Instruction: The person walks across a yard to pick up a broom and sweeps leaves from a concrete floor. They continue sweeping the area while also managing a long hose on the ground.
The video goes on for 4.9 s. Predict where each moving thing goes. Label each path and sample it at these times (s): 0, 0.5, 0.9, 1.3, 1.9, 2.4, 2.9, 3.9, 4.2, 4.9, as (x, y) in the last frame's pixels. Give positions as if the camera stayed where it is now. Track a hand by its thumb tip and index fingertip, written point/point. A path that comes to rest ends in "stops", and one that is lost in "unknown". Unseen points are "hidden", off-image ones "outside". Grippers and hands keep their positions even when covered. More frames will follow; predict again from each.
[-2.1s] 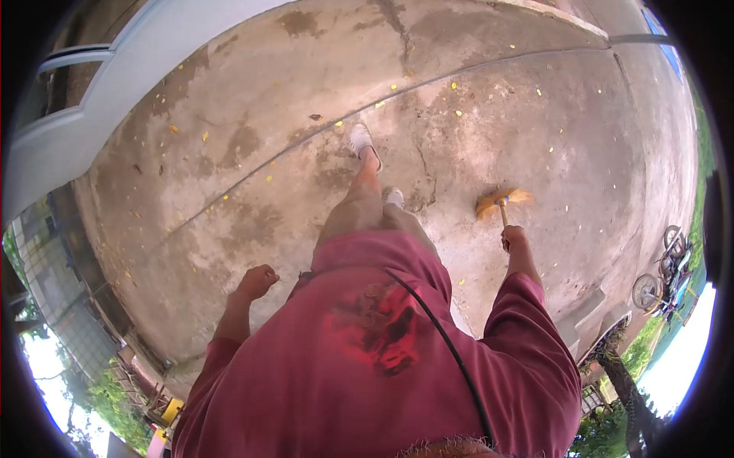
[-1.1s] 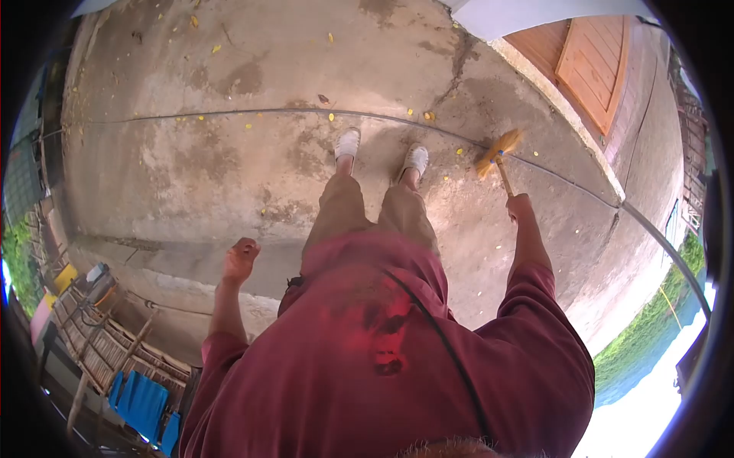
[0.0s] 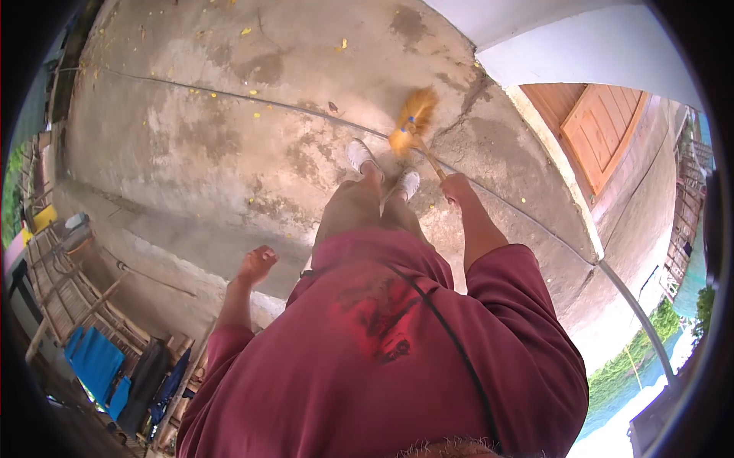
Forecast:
straw broom with wooden handle: (413, 129) (422, 74) (470, 71) outside (323, 28) (274, 100) (223, 85) (178, 117) (125, 77) (175, 230)
left hand: (277, 256)/(272, 253) (251, 207)/(248, 206) (296, 239)/(292, 241) (323, 147)/(318, 152) (410, 261)/(409, 268) (345, 270)/(347, 273) (322, 286)/(325, 287) (223, 220)/(230, 225) (199, 197)/(208, 203) (204, 276)/(211, 277)
right hand: (442, 187)/(444, 190) (484, 176)/(485, 174) (492, 106)/(495, 105) (428, 2)/(422, 2) (364, 27)/(367, 22) (342, 104)/(342, 104) (258, 82)/(256, 85) (183, 104)/(183, 98) (161, 84)/(159, 81) (182, 224)/(182, 223)

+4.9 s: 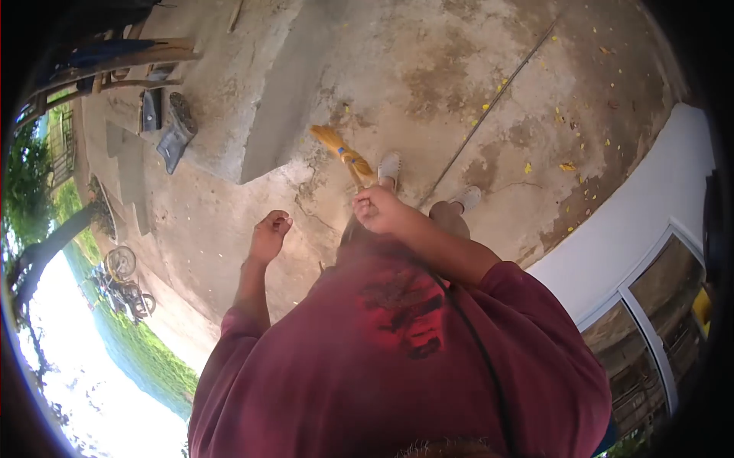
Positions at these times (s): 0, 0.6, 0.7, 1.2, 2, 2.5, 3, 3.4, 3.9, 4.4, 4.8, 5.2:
straw broom with wooden handle: (347, 160) (524, 83) (508, 98) (548, 114) (575, 165) (598, 195) (595, 176) (597, 183) (578, 191) (604, 189) (516, 117) (572, 52)
long dark gray hose: (482, 118) (482, 118) (482, 118) (482, 118) (482, 118) (482, 125) (484, 116) (486, 117) (490, 53) outside outside outside
left hand: (289, 226)/(286, 223) (295, 252)/(293, 254) (295, 213)/(292, 212) (368, 204)/(358, 201) (488, 133)/(481, 128) (486, 130)/(480, 128) (485, 126)/(481, 122) (486, 128)/(484, 124) (498, 68)/(488, 71) outside outside outside
right hand: (354, 191)/(357, 193) (470, 144)/(470, 142) (468, 176)/(468, 174) (530, 149)/(534, 149) (525, 204)/(524, 205) (534, 210)/(534, 212) (536, 208)/(536, 209) (536, 208)/(535, 209) (528, 235)/(527, 235) (567, 224)/(569, 225) (528, 192)/(528, 193) (553, 84)/(556, 84)

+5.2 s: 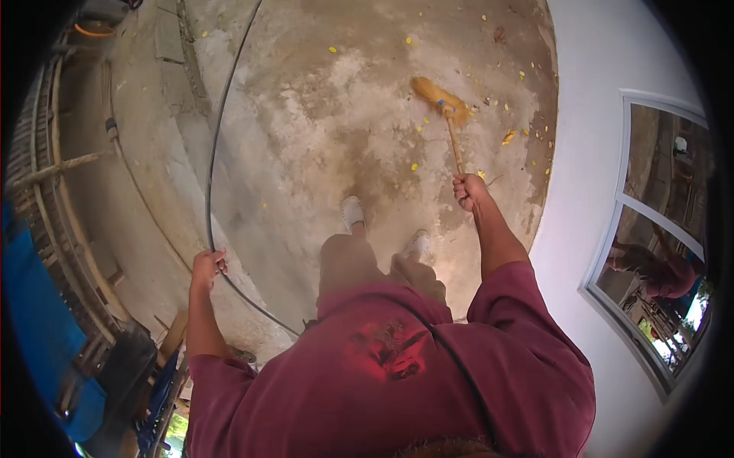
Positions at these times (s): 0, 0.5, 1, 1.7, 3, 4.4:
straw broom with wooden handle: (448, 116) (453, 224) (477, 95) (422, 9) (456, 54) (538, 209)
long dark gray hose: (210, 235) (212, 115) (215, 40) (162, 13) outside outside
left hand: (222, 249)/(219, 257) (215, 155)/(206, 171) (203, 82)/(191, 98) (164, 67)/(156, 76) outside outside
right hand: (456, 179)/(458, 180) (446, 293)/(448, 294) (460, 200)/(459, 196) (425, 63)/(424, 62) (436, 155)/(440, 155) (531, 248)/(529, 253)

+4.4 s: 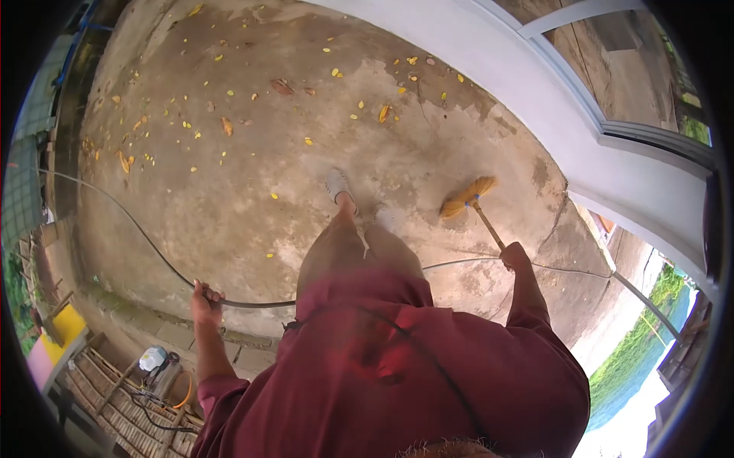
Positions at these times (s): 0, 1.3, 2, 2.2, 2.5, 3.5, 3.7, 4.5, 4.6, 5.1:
straw broom with wooden handle: (476, 207) (413, 39) (477, 74) (392, 36) outside (192, 5) (200, 20) (166, 35) (157, 37) (224, 185)
long dark gray hose: (188, 283) (238, 249) (238, 212) (216, 205) (193, 212) (244, 127) (238, 106) (249, 159) (255, 158) (225, 259)
left hand: (195, 281)/(205, 287) (250, 244)/(267, 254) (251, 208)/(264, 219) (227, 198)/(240, 210) (203, 205)/(213, 213) (269, 107)/(282, 106) (252, 89)/(269, 90) (265, 134)/(289, 133) (270, 139)/(294, 139) (233, 255)/(250, 262)
right hand: (499, 253)/(501, 258) (484, 81)/(483, 82) (515, 98)/(517, 97) (440, 49)/(441, 48) outside outside outside (212, 35)/(211, 30) (209, 41)/(210, 35) (241, 168)/(236, 158)

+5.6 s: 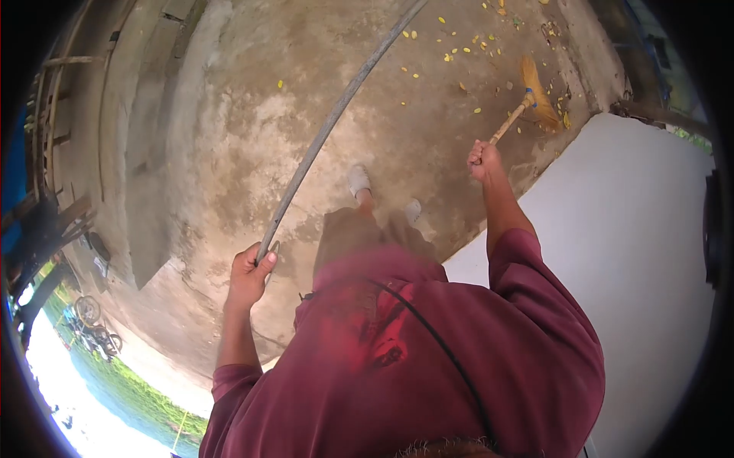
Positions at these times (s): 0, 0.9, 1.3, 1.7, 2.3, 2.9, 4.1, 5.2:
straw broom with wooden handle: (524, 105) (443, 45) (467, 3) (243, 45) outside outside outside outside
long dark gray hose: (274, 224) (261, 130) (266, 89) (196, 63) (222, 7) outside hidden hidden
left hand: (277, 252)/(268, 265) (259, 164)/(247, 180) (257, 110)/(238, 124) (179, 86)/(161, 98) (209, 27)/(204, 33) outside unknown
right hand: (473, 144)/(477, 144) (447, 73)/(452, 74) (448, 64)/(448, 63) (256, 73)/(262, 69) (354, 3)/(358, 2) (485, 11)/(492, 13) outside outside

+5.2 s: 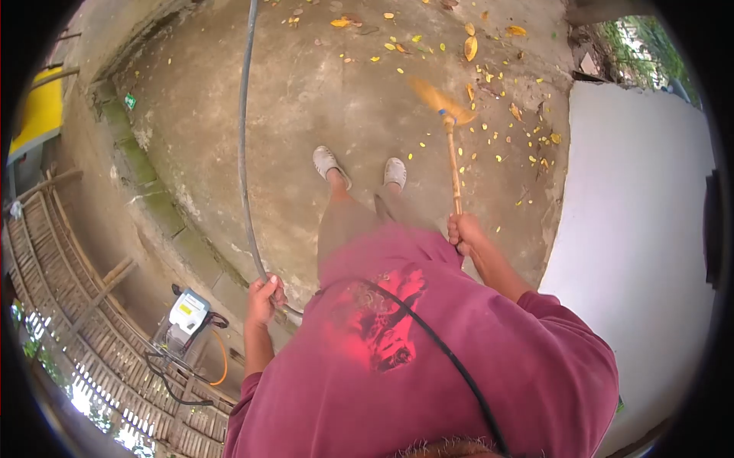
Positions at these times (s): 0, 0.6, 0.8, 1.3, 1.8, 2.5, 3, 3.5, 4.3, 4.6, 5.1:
straw broom with wooden handle: (450, 126) (493, 122) (483, 191) (504, 120) (479, 202) outside (250, 83) outside outside outside (116, 38)
long dark gray hose: (253, 248) (230, 208) (245, 192) (266, 202) (248, 202) (180, 166) (172, 142) (145, 133) (129, 37) (132, 44) (110, 51)
left hand: (274, 278)/(278, 288) (256, 235)/(257, 246) (266, 220)/(269, 229) (295, 227)/(292, 235) (272, 222)/(277, 230) (192, 189)/(197, 199) (175, 163)/(178, 174) (150, 148)/(149, 162) (130, 43)/(122, 55) (124, 59)/(117, 73) (90, 79)/(91, 80)
right hand: (451, 213)/(453, 219) (455, 216)/(456, 213) (454, 280)/(454, 281) (485, 180)/(487, 184) (474, 280)/(473, 281) (366, 72)/(366, 72) (288, 91)/(290, 86) (274, 45)/(274, 42) outside outside (124, 39)/(126, 35)

